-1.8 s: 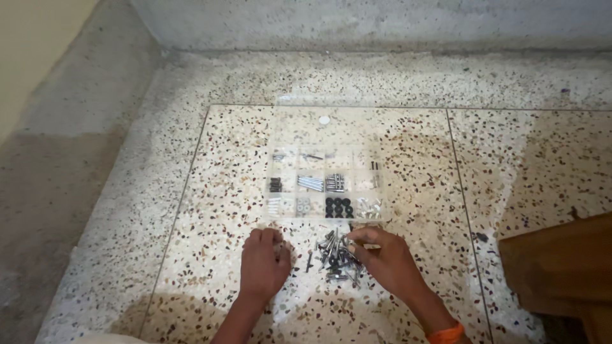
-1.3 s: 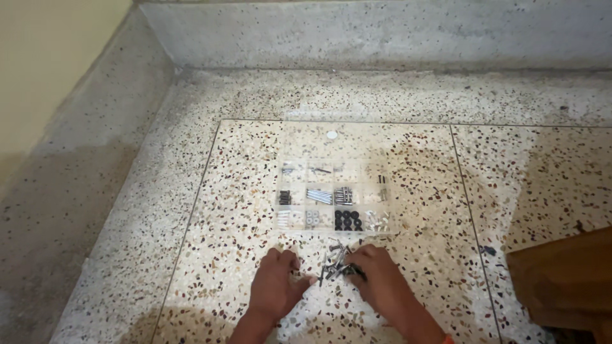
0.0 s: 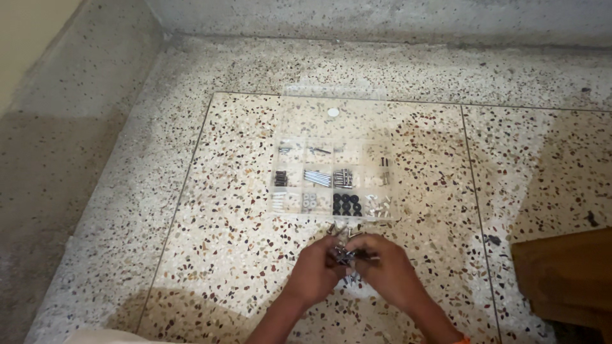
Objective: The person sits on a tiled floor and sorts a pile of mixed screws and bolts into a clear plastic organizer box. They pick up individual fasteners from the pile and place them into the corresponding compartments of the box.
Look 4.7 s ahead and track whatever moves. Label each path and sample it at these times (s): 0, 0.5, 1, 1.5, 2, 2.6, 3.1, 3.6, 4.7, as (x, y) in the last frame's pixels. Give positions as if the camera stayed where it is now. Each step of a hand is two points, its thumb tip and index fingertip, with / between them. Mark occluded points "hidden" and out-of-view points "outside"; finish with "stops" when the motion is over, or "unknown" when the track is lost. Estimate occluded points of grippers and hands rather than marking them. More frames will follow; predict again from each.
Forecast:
pile of mixed screws and bolts: (345, 256) (351, 240) stops
long dark screw: hidden hidden hidden hidden hidden (332, 288) (337, 276) (341, 264) (338, 178)
left hand: (348, 272)/(346, 248) (308, 244)/(308, 241) (296, 236)/(288, 235) (293, 237)/(287, 235) (296, 232)/(288, 235) (298, 228)/(289, 232) (299, 227)/(290, 230) (299, 225)/(291, 229) (304, 229)/(294, 229)
right hand: (356, 265)/(349, 252) (381, 243)/(375, 231) (333, 342)/(326, 332) (326, 297)/(329, 291) (327, 293)/(318, 285) (361, 269)/(364, 262) (330, 289)/(334, 284) (343, 273)/(345, 270) (342, 182)/(342, 179)

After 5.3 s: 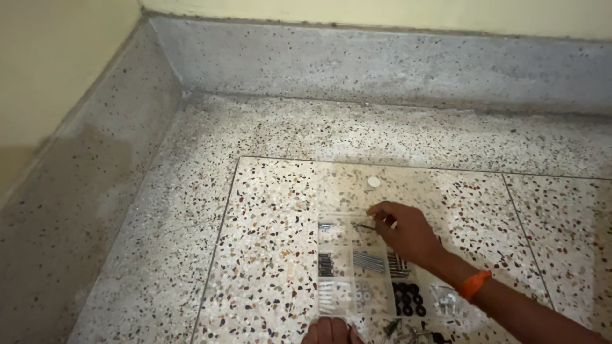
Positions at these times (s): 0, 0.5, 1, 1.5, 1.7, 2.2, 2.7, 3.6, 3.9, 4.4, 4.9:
pile of mixed screws and bolts: (413, 333) (413, 333) (413, 333) (413, 333) (413, 333) (413, 333) (413, 333) (413, 333) outside outside outside
long dark screw: (371, 218) (361, 226) (362, 231) (362, 226) (362, 226) (362, 226) (362, 225) (372, 234) stops
left hand: (351, 333)/(338, 336) (351, 334)/(337, 332) (350, 335)/(339, 336) (351, 335)/(338, 336) (352, 336)/(339, 337) (351, 336)/(339, 336) (350, 335)/(339, 336) (359, 340)/outside outside outside/(364, 334) outside/(391, 337)
right hand: (376, 224)/(371, 214) (370, 235)/(370, 228) (370, 235)/(369, 230) (371, 228)/(374, 228) (373, 229)/(377, 229) (374, 228)/(378, 230) (374, 228)/(378, 230) outside/(457, 339) outside outside outside/(413, 343)

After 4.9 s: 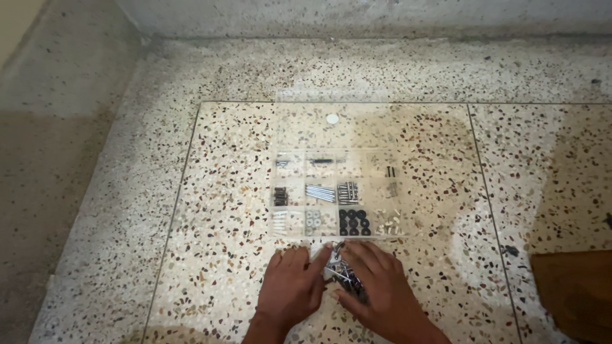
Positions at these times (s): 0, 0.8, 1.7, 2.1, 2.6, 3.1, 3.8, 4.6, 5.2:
pile of mixed screws and bolts: (341, 270) (340, 274) (338, 276) (342, 274) (364, 280) (368, 282) (366, 281) (370, 288) (369, 287)
left hand: (319, 274)/(328, 246) (316, 274)/(324, 242) (311, 269)/(314, 244) stops
right hand: (339, 294)/(348, 250) (341, 292)/(347, 251) (336, 309)/(332, 273) (328, 321)/(323, 285) (379, 294)/(383, 256) (378, 319)/(387, 254) (382, 291)/(394, 247) (396, 342)/(417, 273) (392, 308)/(393, 273)

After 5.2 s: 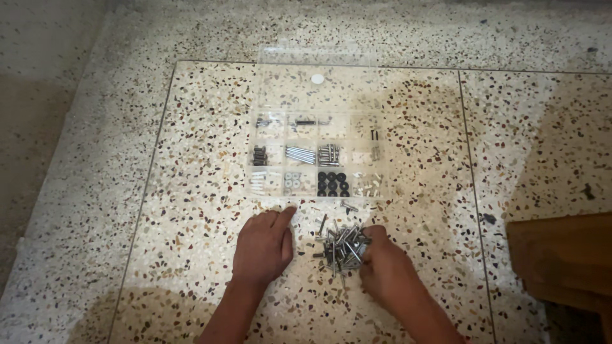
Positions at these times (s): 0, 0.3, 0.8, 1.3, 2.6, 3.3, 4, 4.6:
pile of mixed screws and bolts: (345, 248) (341, 242) (335, 245) (332, 244) (342, 245) (352, 249) (354, 251) (342, 241)
left hand: (287, 230)/(292, 209) (287, 228)/(292, 207) (286, 229)/(290, 207) (286, 229)/(290, 207) (330, 263)/(303, 230) (336, 252)/(340, 244) (344, 250)/(341, 243) (348, 233)/(342, 235)
right hand: (366, 268)/(369, 235) (364, 243)/(376, 215) (341, 265)/(335, 229) (347, 253)/(341, 232) (368, 243)/(376, 221) (364, 244)/(361, 236) (368, 248)/(362, 236) (358, 238)/(346, 220)

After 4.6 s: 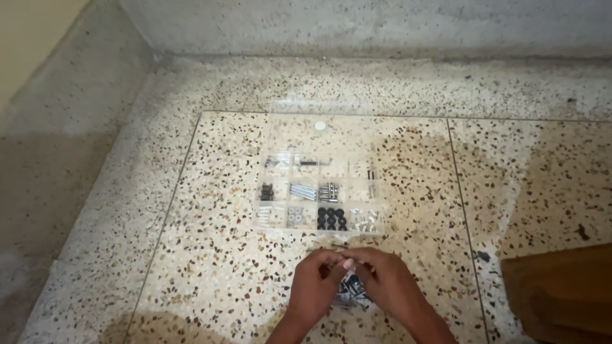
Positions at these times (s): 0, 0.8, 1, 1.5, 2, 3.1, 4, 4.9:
short black screw: (342, 260) (350, 248) (355, 249) (324, 258) (274, 175) (271, 181) (276, 180) (272, 185)
left hand: (347, 263)/(342, 266) (292, 239)/(286, 240) (291, 238)/(286, 239) (288, 239)/(282, 239) (286, 240)/(281, 242) (290, 241)/(285, 240) (299, 244)/(293, 243) (294, 243)/(289, 240)
right hand: (357, 268)/(345, 251) (349, 252)/(350, 247) (352, 252)/(353, 248) (324, 261)/(326, 254) (270, 175)/(267, 170) (267, 181)/(270, 179) (272, 179)/(276, 182) (273, 180)/(275, 176)

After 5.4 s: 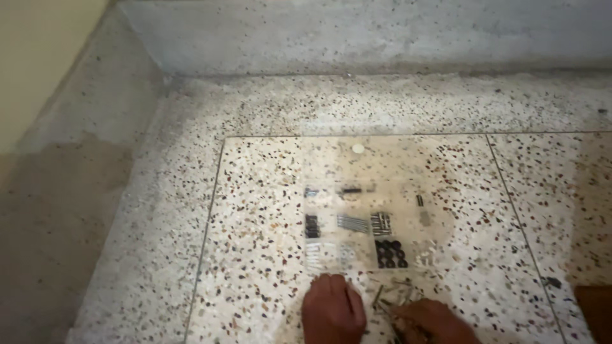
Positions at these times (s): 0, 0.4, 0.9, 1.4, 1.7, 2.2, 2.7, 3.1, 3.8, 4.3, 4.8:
pile of mixed screws and bolts: (397, 308) (442, 319) (459, 329) (441, 342) (449, 336) (462, 340) (460, 342) (451, 340) stops
left hand: (351, 284)/(345, 288) (356, 288)/(350, 293) (360, 293)/(353, 295) stops
right hand: (399, 317)/(395, 302) outside/(374, 305) (398, 331)/(392, 310) (406, 325)/(402, 312) outside/(428, 287) outside/(381, 294) (393, 343)/(384, 323) (439, 342)/(431, 322) outside/(420, 307) outside/(416, 298) (443, 322)/(434, 312)

